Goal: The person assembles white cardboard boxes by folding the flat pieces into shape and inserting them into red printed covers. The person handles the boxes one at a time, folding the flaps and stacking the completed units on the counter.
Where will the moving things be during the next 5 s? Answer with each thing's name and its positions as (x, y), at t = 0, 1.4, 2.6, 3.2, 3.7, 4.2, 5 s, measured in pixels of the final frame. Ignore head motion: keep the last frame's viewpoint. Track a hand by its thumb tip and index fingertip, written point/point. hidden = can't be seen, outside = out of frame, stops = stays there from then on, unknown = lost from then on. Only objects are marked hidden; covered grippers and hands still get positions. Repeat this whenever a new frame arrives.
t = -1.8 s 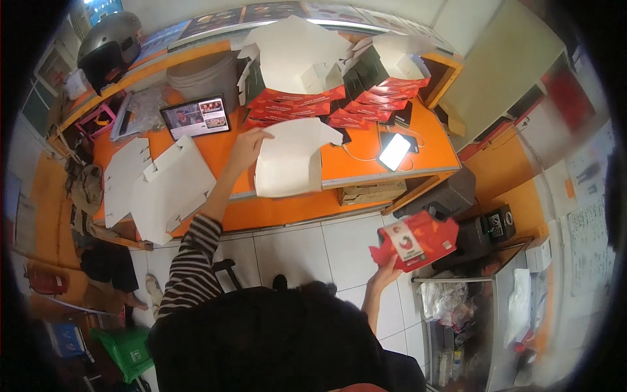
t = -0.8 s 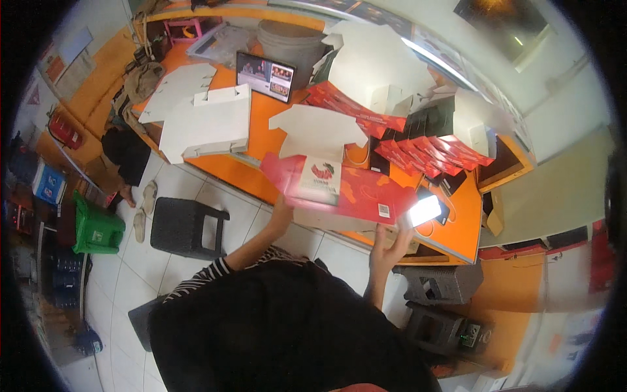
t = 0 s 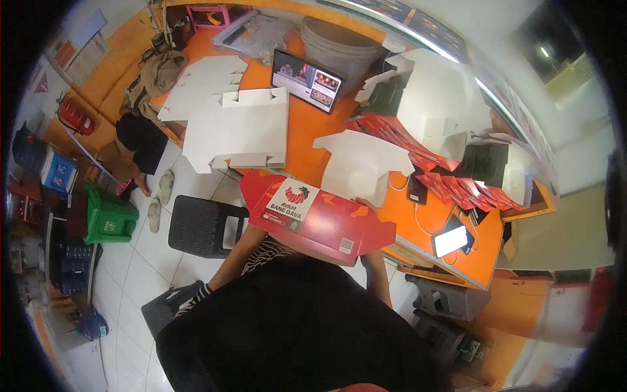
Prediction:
red and white cardboard food box: (315, 216) (256, 192) (275, 174) (397, 207) (384, 173) (354, 179) (349, 177)
left hand: (271, 206)/(276, 196) (224, 176)/(234, 179) (240, 172)/(237, 146) (325, 188)/(316, 168) (327, 169)/(324, 165) (316, 174)/(317, 168) (314, 179)/(319, 158)
right hand: (353, 216)/(360, 199) (303, 174)/(296, 168) (331, 185)/(334, 172) (425, 232)/(428, 225) (405, 201)/(406, 195) (376, 200)/(382, 196) (368, 204)/(378, 191)

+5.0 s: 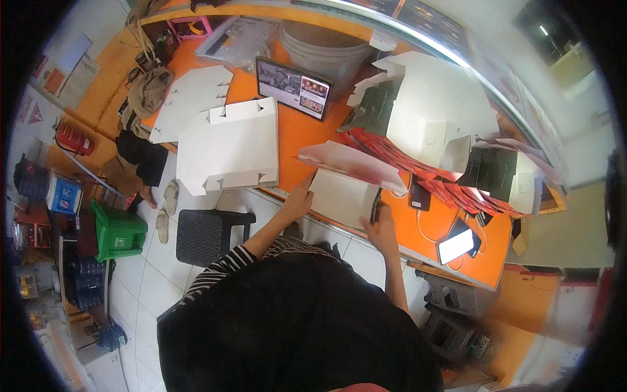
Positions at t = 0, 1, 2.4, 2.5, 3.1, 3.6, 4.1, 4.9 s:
red and white cardboard food box: (436, 120) (436, 120) (436, 120) (436, 120) (412, 105) (360, 204) (346, 176) (333, 184)
left hand: (310, 193)/(314, 170) (314, 192)/(312, 178) (296, 162)/(292, 170) (289, 163)/(281, 176) (346, 106)/(346, 93) (312, 209)/(304, 209) (309, 184)/(306, 171) (297, 193)/(299, 170)
right hand: (367, 217)/(377, 202) (376, 192)/(379, 185) (388, 195)/(387, 193) (408, 205)/(409, 204) (447, 208)/(459, 187) (392, 243)/(400, 226) (372, 206)/(378, 200) (355, 206)/(368, 195)

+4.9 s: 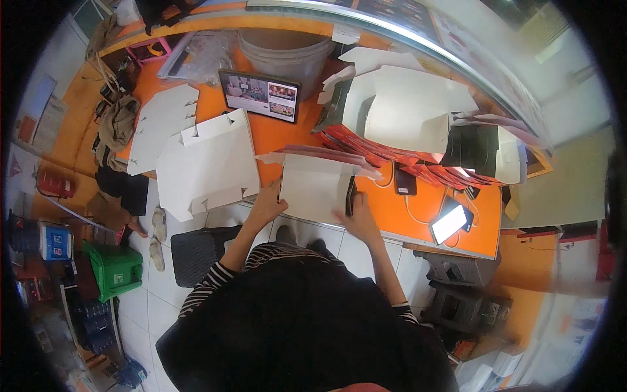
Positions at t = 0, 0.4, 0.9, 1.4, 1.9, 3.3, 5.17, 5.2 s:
red and white cardboard food box: (316, 186) (317, 180) (319, 174) (319, 174) (319, 174) hidden hidden hidden
red and white cardboard food box: (409, 116) (409, 116) (409, 116) (409, 116) (412, 115) (319, 177) stops
left hand: (282, 200)/(280, 177) (286, 198)/(278, 170) (283, 159)/(281, 158) (285, 161)/(281, 161) (269, 170)/(257, 162) (282, 183)/(282, 174) (287, 159)/(284, 158) (287, 159)/(283, 158)
right hand: (342, 204)/(353, 191) (353, 173)/(355, 169) (357, 167)/(356, 169) (359, 170)/(357, 173) (441, 135)/(440, 133) (354, 195)/(356, 192) (356, 174)/(359, 175) (355, 174)/(358, 176)

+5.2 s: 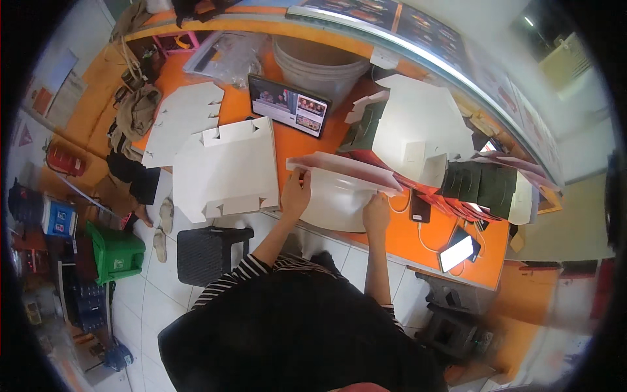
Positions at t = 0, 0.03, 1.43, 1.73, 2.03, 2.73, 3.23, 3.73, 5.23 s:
red and white cardboard food box: (337, 198) (338, 199) hidden (338, 184) (338, 184) hidden hidden hidden hidden
red and white cardboard food box: (419, 135) (419, 135) (355, 212) (322, 243) (333, 229) (335, 196) (335, 196) (335, 201) (339, 194)
left hand: (309, 174)/(305, 172) (309, 174)/(305, 173) (303, 196)/(297, 161) (280, 225)/(280, 211) (288, 208)/(291, 196) (296, 201)/(297, 186) (298, 207)/(302, 177) (298, 208)/(302, 177) (305, 169)/(299, 166)
right hand: (374, 197)/(376, 198) (373, 197)/(376, 198) (419, 222)/(431, 208) (367, 248)/(369, 231) (377, 247)/(377, 222) (371, 218)/(376, 205) (369, 229)/(371, 214) (365, 228)/(367, 216) (371, 192)/(374, 197)

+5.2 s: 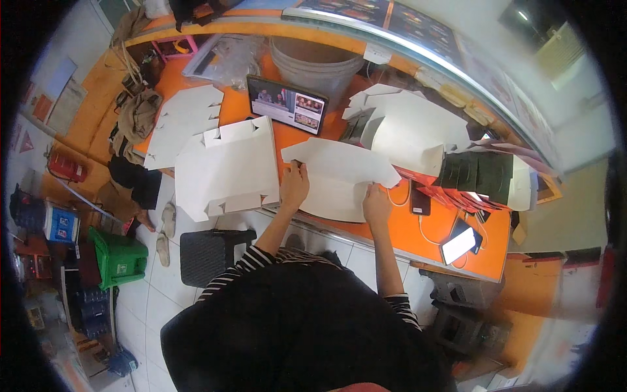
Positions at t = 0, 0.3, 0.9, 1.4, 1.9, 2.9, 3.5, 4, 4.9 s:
red and white cardboard food box: (413, 137) (413, 137) (441, 141) (417, 165) (356, 191) (338, 183) (330, 179) (330, 186) (333, 187)
left hand: (304, 166)/(298, 164) (288, 173)/(286, 171) (181, 340)/(113, 284) (164, 317)/(104, 265) (127, 296)/(78, 265) (266, 166)/(258, 143) (289, 195)/(294, 172) (293, 197)/(296, 174) (303, 160)/(298, 162)
right hand: (370, 186)/(373, 191) (438, 171)/(446, 170) (463, 178)/(466, 171) (462, 190)/(458, 179) (403, 211)/(404, 202) (376, 202)/(380, 199) (359, 218)/(365, 203) (357, 222)/(361, 209) (370, 184)/(374, 189)

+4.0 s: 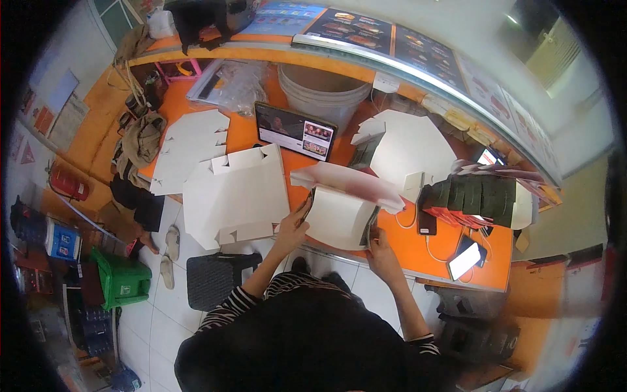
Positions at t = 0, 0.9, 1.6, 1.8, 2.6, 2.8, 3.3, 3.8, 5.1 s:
red and white cardboard food box: (341, 214) (344, 215) (343, 215) (345, 212) (360, 221) (360, 221) (360, 221) hidden hidden
red and white cardboard food box: (411, 155) (411, 155) (411, 155) (410, 159) (429, 167) (402, 226) (371, 217) (346, 214) (343, 208)
left hand: (305, 225)/(307, 202) (313, 188)/(308, 190) (311, 193)/(306, 194) (310, 192)/(305, 192) (379, 150)/(379, 116) (341, 225)/(332, 187) (303, 227)/(298, 211) (309, 217)/(306, 192) (304, 207)/(294, 194)
right hand: (368, 247)/(371, 234) (379, 209)/(382, 214) (423, 195)/(425, 201) (409, 189)/(420, 189) (438, 187)/(443, 173) (433, 232)/(444, 200) (398, 236)/(407, 224) (367, 239)/(377, 217) (375, 197)/(375, 197)

